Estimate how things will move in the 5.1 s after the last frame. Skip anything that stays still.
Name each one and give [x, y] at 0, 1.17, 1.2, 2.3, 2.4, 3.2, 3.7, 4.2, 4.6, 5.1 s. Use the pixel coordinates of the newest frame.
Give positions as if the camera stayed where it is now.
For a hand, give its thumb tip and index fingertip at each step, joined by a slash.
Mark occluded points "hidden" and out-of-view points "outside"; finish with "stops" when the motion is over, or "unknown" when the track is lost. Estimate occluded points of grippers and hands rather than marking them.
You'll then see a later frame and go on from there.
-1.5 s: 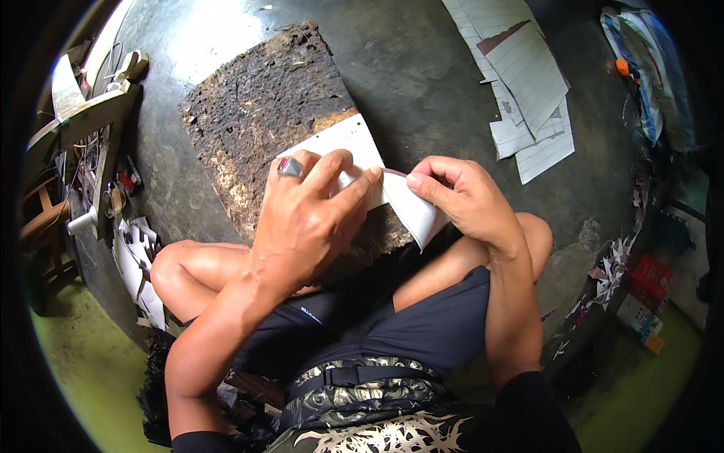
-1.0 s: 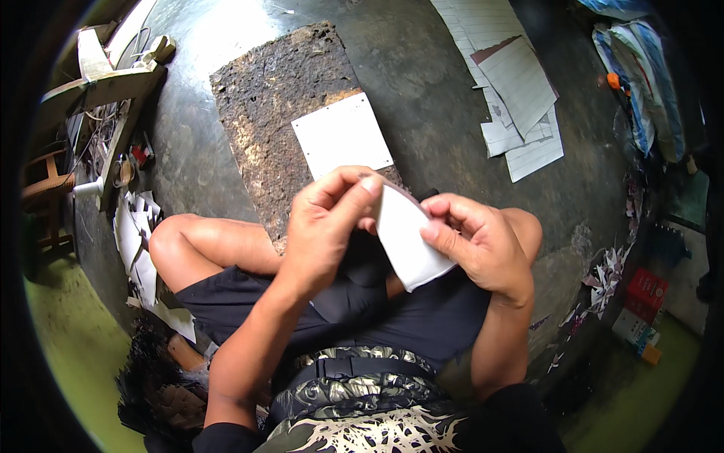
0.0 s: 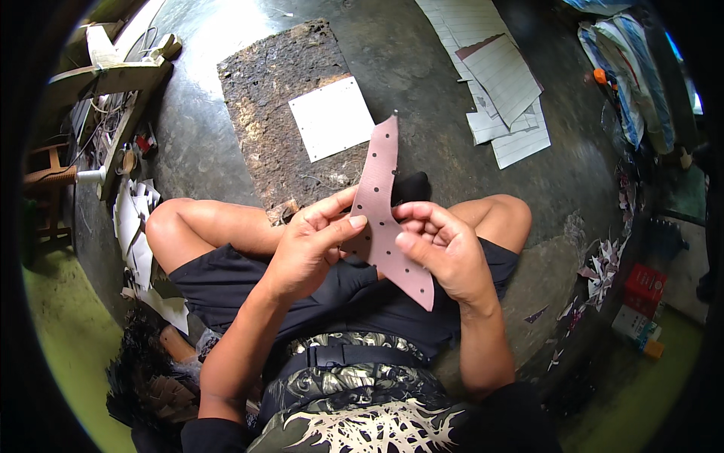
pink dotted curved piece with white backing: [379, 221] [448, 52] [442, 52] [400, 80] stops
pink dotted curved piece with white backing: hidden hidden hidden [118, 222] [119, 220] [314, 160] [332, 159] [362, 144] [369, 141] [374, 144]
left hand: [361, 220]/[373, 191] [305, 272]/[316, 239] [289, 271]/[300, 239] [113, 212]/[113, 208] [105, 191]/[107, 182] [224, 172]/[198, 154] [338, 146]/[342, 119] [358, 131]/[360, 119] [356, 135]/[362, 121] [354, 145]/[364, 125]
right hand: [401, 234]/[395, 212] [486, 51]/[482, 49] [471, 52]/[467, 54] [434, 141]/[435, 132] [422, 141]/[422, 127] [369, 161]/[366, 155] [368, 125]/[369, 119] [373, 127]/[372, 123] [375, 120]/[372, 123] [372, 120]/[370, 128]

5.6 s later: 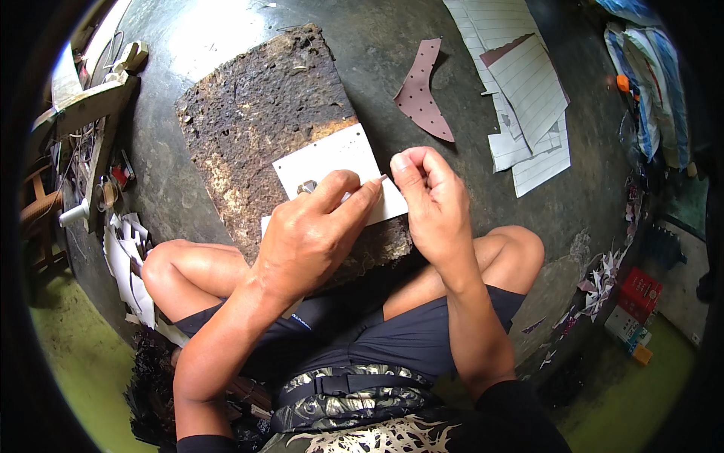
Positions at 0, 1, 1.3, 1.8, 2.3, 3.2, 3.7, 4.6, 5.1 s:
pink dotted curved piece with white backing: [386, 204] [375, 215] [370, 219] [361, 232] [364, 237] [386, 229] [399, 219] [335, 227] [354, 241]
left hand: [363, 205]/[379, 185] [362, 213]/[367, 193] [360, 214]/[366, 194] [357, 213]/[366, 194] [356, 213]/[366, 191] [360, 211]/[367, 190] [364, 209]/[371, 189] [304, 246]/[295, 213] [364, 197]/[363, 168]
right hand: [390, 161]/[390, 170] [387, 161]/[385, 175] [387, 159]/[384, 175] [391, 156]/[390, 171] [391, 154]/[391, 168] [400, 151]/[402, 163] [440, 136]/[424, 150] [380, 187]/[381, 175] [379, 180]/[378, 165]

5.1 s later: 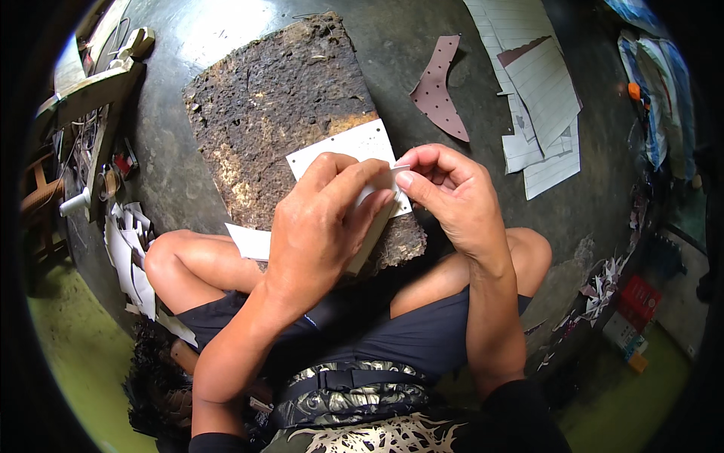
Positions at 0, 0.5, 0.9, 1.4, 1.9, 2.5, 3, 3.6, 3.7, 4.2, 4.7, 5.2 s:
pink dotted curved piece with white backing: [368, 240] [371, 234] [370, 234] [369, 234] [370, 234] [368, 236] [373, 233] [382, 225] [383, 225] [387, 221] [391, 222] [398, 220]
left hand: [379, 195]/[380, 165] [382, 197]/[390, 168] [377, 198]/[388, 171] [373, 201]/[386, 176] [375, 204]/[388, 175] [377, 200]/[381, 178] [384, 196]/[382, 178] [382, 199]/[381, 182] [381, 200]/[380, 183] [381, 200]/[381, 185] [380, 202]/[381, 187] [377, 209]/[377, 190]
right hand: [395, 178]/[394, 162] [398, 176]/[397, 160] [404, 156]/[397, 164] [400, 163]/[395, 167] [400, 163]/[393, 170] [399, 156]/[390, 168] [389, 158]/[388, 169] [403, 155]/[391, 167] stops

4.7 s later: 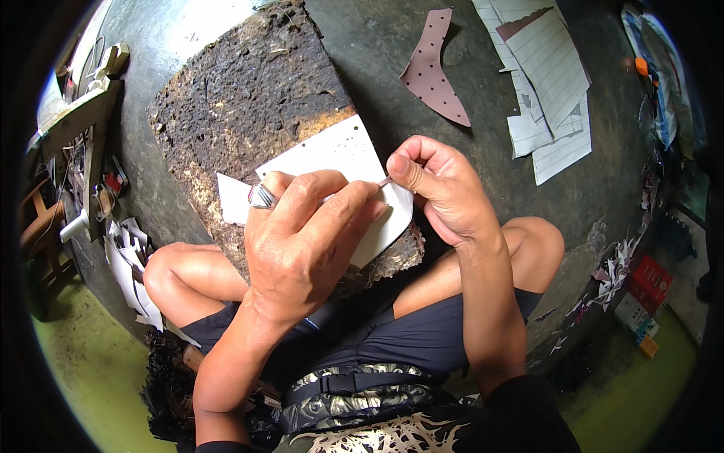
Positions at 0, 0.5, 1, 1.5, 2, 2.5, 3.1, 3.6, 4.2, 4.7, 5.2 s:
pink dotted curved piece with white backing: [382, 229] [392, 224] [402, 219] [406, 212] [413, 212] [411, 210] [414, 206] [415, 200] [413, 198] [414, 195] [417, 189]
left hand: [368, 207]/[367, 192] [367, 214]/[363, 196] [368, 216]/[368, 199] [369, 214]/[370, 203] [370, 218]/[371, 198] [366, 226]/[368, 206] stops
right hand: [388, 157]/[391, 166] [391, 152]/[401, 161] [394, 147]/[406, 154] [413, 131]/[417, 136] [391, 165]/[456, 106] [393, 165]/[452, 96] [388, 177]/[452, 106] [388, 174]/[440, 93] [393, 170]/[434, 92] [397, 168]/[437, 94] [407, 163]/[441, 97]

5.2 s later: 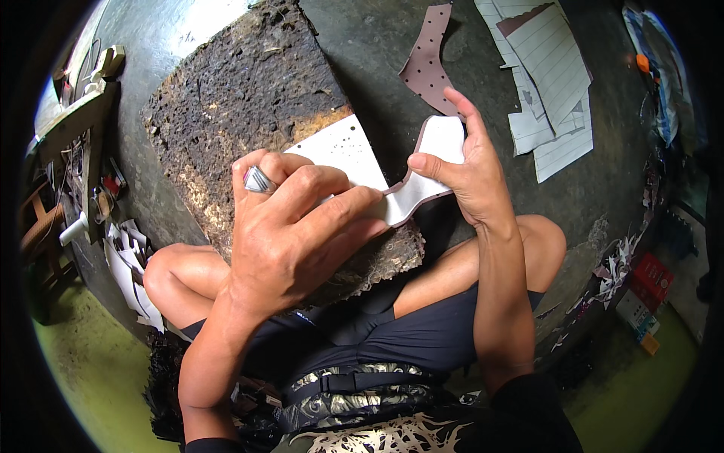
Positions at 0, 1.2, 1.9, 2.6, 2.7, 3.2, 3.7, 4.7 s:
pink dotted curved piece with white backing: [416, 189] [401, 208] [397, 212] [400, 215] [401, 216] [403, 231] [400, 334] [418, 358]
left hand: [366, 225]/[370, 201] [375, 222]/[373, 195] [363, 219]/[363, 191] [371, 219]/[371, 194] [371, 218]/[370, 192] [366, 207]/[368, 173] [376, 264]/[384, 257] [394, 312]/[395, 275]
right hand: [406, 162]/[441, 94] [383, 181]/[388, 181] [380, 181]/[388, 188] [387, 182]/[393, 195] [384, 183]/[397, 195] [422, 202]/[427, 207] [421, 300]/[421, 280] [409, 345]/[434, 327]

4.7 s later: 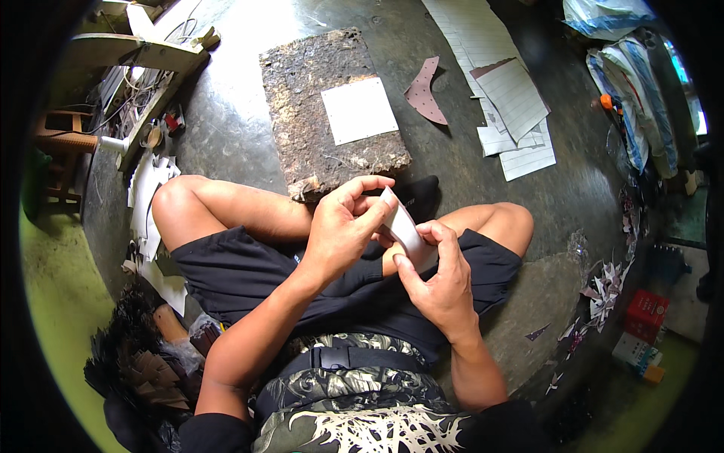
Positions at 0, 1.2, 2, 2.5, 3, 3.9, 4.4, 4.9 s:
pink dotted curved piece with white backing: [407, 232] [456, 77] [423, 88] stops
pink dotted curved piece with white backing: hidden hidden [154, 199] [324, 146] [362, 119] [426, 107] [567, 134] [509, 132]
left hand: [389, 197]/[391, 184] [305, 236]/[307, 219] [149, 186]/[146, 182] [290, 104]/[299, 94] [266, 169]/[271, 151] unknown
right hand: [398, 258]/[421, 224] [464, 59]/[481, 60] [428, 135]/[427, 126] [319, 215]/[356, 113] [417, 127]/[413, 122] [474, 132]/[466, 126] [586, 160]/[575, 137] [558, 163]/[553, 153]

